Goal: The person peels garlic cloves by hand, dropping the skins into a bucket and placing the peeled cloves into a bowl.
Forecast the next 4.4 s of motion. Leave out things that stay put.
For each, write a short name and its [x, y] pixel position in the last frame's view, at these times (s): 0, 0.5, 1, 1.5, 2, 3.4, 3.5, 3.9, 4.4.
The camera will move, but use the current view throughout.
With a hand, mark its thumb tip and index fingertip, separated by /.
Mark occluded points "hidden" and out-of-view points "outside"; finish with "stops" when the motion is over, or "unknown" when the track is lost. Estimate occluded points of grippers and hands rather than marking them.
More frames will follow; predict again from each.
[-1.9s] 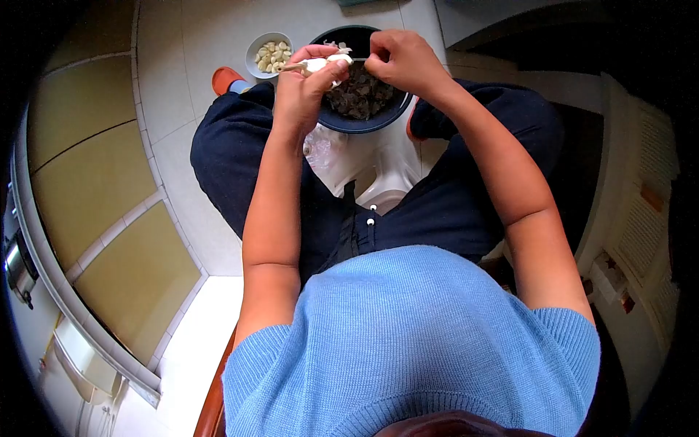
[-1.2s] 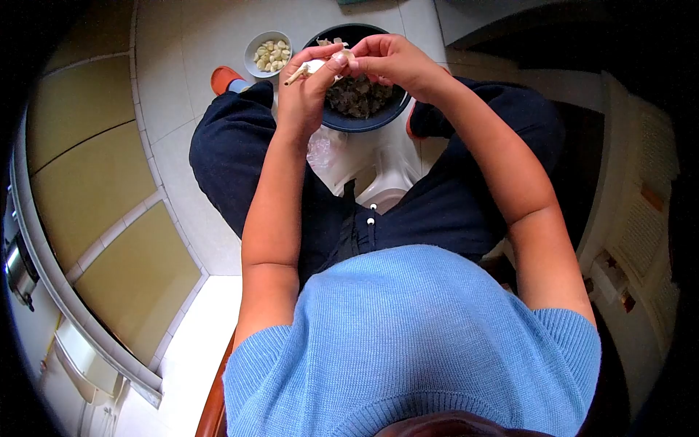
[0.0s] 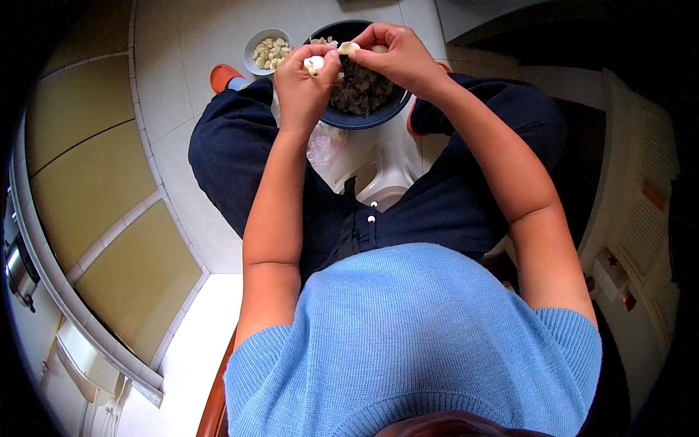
garlic bulb with dry stem: [313, 64] [310, 63] [316, 65] [310, 65] [304, 64] [290, 64] [305, 65] [318, 67] [323, 71]
garlic clove: [348, 48] [347, 48] [344, 51] [346, 48] [355, 41] [355, 39] [359, 35] [352, 37] [349, 48]
left hand: [336, 54]/[331, 51] [333, 52]/[336, 52] [340, 55]/[343, 57] [332, 53]/[338, 53] [324, 53]/[330, 51] [304, 50]/[309, 49] [329, 56]/[328, 57] [340, 58]/[340, 59] [342, 58]/[337, 47]
right hand: [352, 54]/[355, 50] [353, 52]/[347, 49] [350, 53]/[344, 45] [350, 49]/[338, 46] [363, 38]/[352, 38] [360, 42]/[341, 39] [367, 35]/[343, 31] [360, 37]/[341, 37] [356, 40]/[350, 49]

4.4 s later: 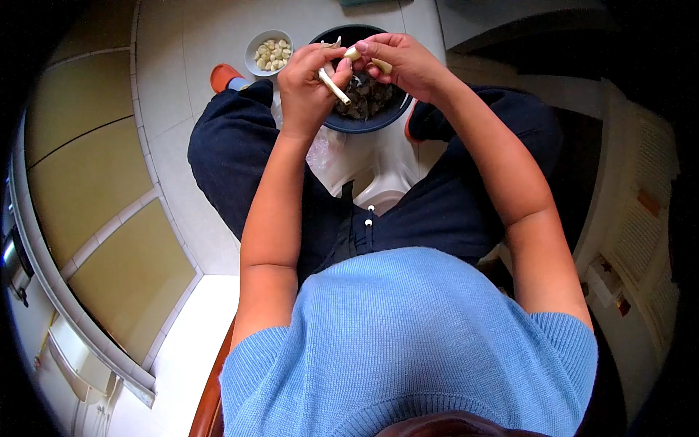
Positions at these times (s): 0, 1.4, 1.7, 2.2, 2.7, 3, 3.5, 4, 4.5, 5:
garlic clove: [353, 52] [352, 54] [352, 54] [351, 53] [358, 49] [357, 52] [365, 46] [376, 39] [364, 45] [363, 57]
left hand: [345, 62]/[341, 51] [340, 61]/[339, 60] [345, 61]/[338, 57] [338, 56]/[334, 58] [345, 62]/[340, 59] [346, 63]/[341, 58] [334, 58]/[328, 57] [345, 62]/[342, 59] [350, 60]/[346, 54] [361, 66]/[357, 51]
right hand: [360, 44]/[353, 53] [357, 51]/[353, 57] [357, 50]/[353, 57] [360, 49]/[351, 56] [366, 44]/[355, 51] [363, 46]/[354, 52] [370, 41]/[352, 40] [384, 27]/[354, 35] [370, 34]/[359, 37] [363, 42]/[347, 51]

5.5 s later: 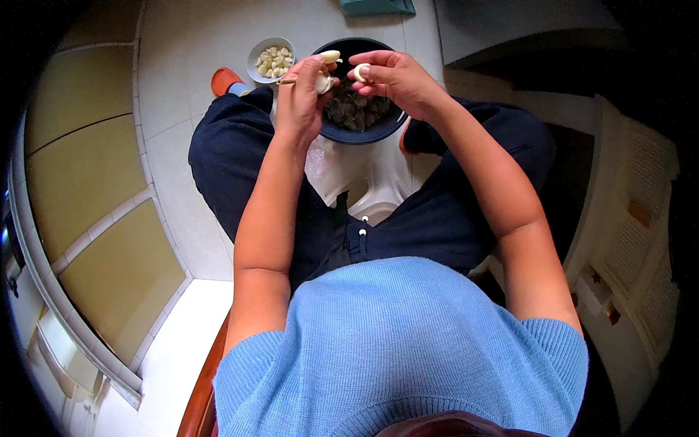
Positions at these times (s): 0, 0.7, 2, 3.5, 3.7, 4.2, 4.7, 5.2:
garlic bulb with dry stem: [321, 83] [330, 83] [363, 159] [295, 132] [259, 107] [278, 108] [301, 87] [312, 94]
garlic clove: [329, 57] [360, 68] hidden hidden hidden hidden hidden hidden
blemished garlic clove: hidden hidden hidden [249, 47] [252, 41] [303, 76] [330, 64] [343, 75]
left hand: [315, 57]/[329, 56] [351, 75]/[343, 66] [350, 150]/[348, 153] [289, 111]/[288, 109] [262, 97]/[260, 79] [310, 91]/[298, 66] [338, 75]/[331, 61] [350, 89]/[342, 74]
right hand: [361, 70]/[350, 61] [363, 61]/[350, 62] [271, 34]/[268, 40] [245, 48]/[253, 50] [250, 33]/[257, 42] [313, 61]/[306, 80] [346, 60]/[345, 57] [352, 74]/[355, 73]

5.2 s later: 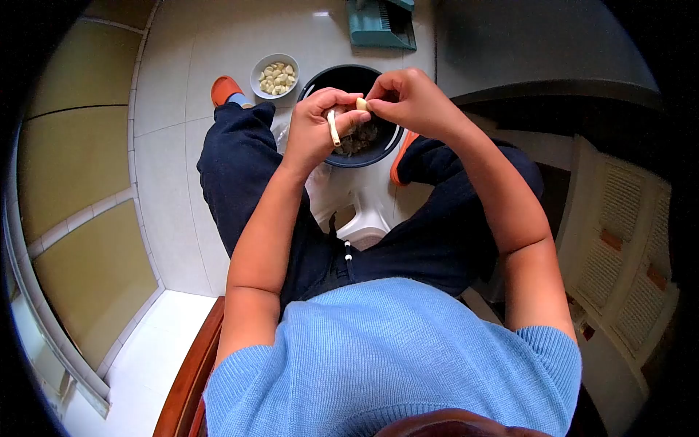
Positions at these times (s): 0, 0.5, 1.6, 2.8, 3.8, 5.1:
garlic bulb with dry stem: [331, 117] [327, 122] [327, 116] [319, 117] stops
left hand: [367, 117]/[360, 103] [364, 127]/[357, 112] [365, 117]/[362, 101] [359, 111]/[360, 92] [356, 114]/[348, 96] [354, 112]/[348, 88]
right hand: [370, 104]/[371, 103] [364, 117]/[372, 116] [365, 106]/[368, 108] [370, 98]/[368, 100] [363, 107]/[364, 101] [366, 112]/[376, 103]

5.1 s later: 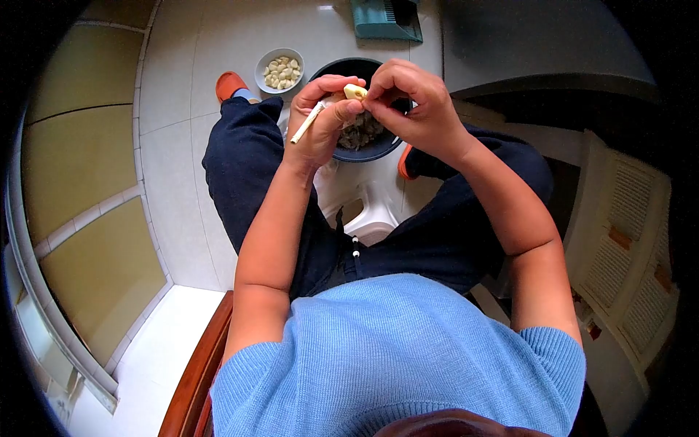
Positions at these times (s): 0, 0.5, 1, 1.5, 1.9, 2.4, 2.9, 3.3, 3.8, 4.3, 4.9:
garlic bulb with dry stem: [319, 108] [321, 108] [323, 115] [329, 114] [320, 107] [323, 106] [328, 112] [333, 114] [312, 102] [326, 106] [341, 110]
blemished garlic clove: [355, 92] [354, 94] [354, 108] [362, 106] [355, 95] [355, 95] [361, 105] [365, 107] [342, 87] [336, 77] [354, 80]
left hand: [358, 106]/[351, 82] [361, 109]/[353, 89] [361, 122]/[352, 104] [369, 122]/[363, 102] [353, 106]/[354, 81] [359, 110]/[352, 87] [367, 122]/[360, 102] [372, 123]/[365, 105] [330, 95]/[339, 74] [317, 82]/[338, 66] [342, 82]/[356, 72]
right hand: [370, 105]/[380, 96] [376, 102]/[369, 93] [368, 116]/[370, 108] [376, 120]/[379, 112] [386, 111]/[389, 105] [380, 105]/[376, 96] [377, 112]/[376, 104] [377, 118]/[381, 110] [380, 100]/[389, 94] [383, 107]/[375, 97] [378, 86]/[371, 73]

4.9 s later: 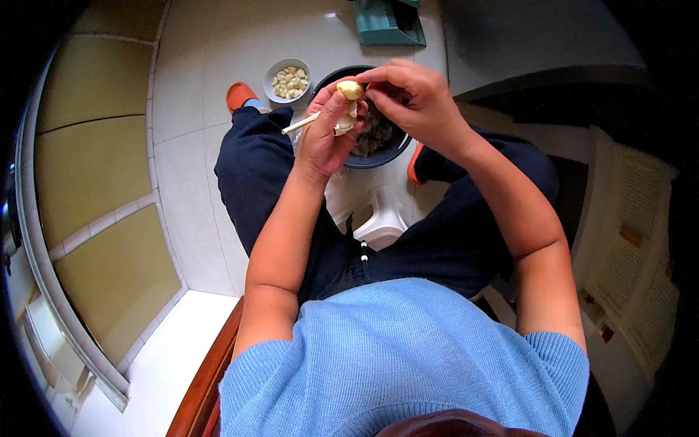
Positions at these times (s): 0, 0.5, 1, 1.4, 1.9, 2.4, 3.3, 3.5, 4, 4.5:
blemished garlic clove: [349, 90] [352, 99] [355, 102] [358, 103] [358, 101] [354, 94] [362, 106] [360, 110] [365, 109] [352, 98]
left hand: [338, 93]/[352, 82] [341, 97]/[353, 92] [342, 98]/[356, 96] [344, 98]/[358, 96] [341, 95]/[363, 97] [338, 93]/[359, 88] [369, 116]/[365, 102] [366, 119]/[363, 106] [372, 118]/[369, 108] [350, 100]/[356, 95]
right hand: [373, 94]/[365, 82] [369, 106]/[370, 97] [366, 104]/[367, 107] [369, 108]/[374, 107] [370, 98]/[370, 103] [372, 95]/[361, 93] [368, 108]/[365, 107] [363, 111]/[365, 110] [373, 110]/[371, 111] [382, 97]/[362, 94]

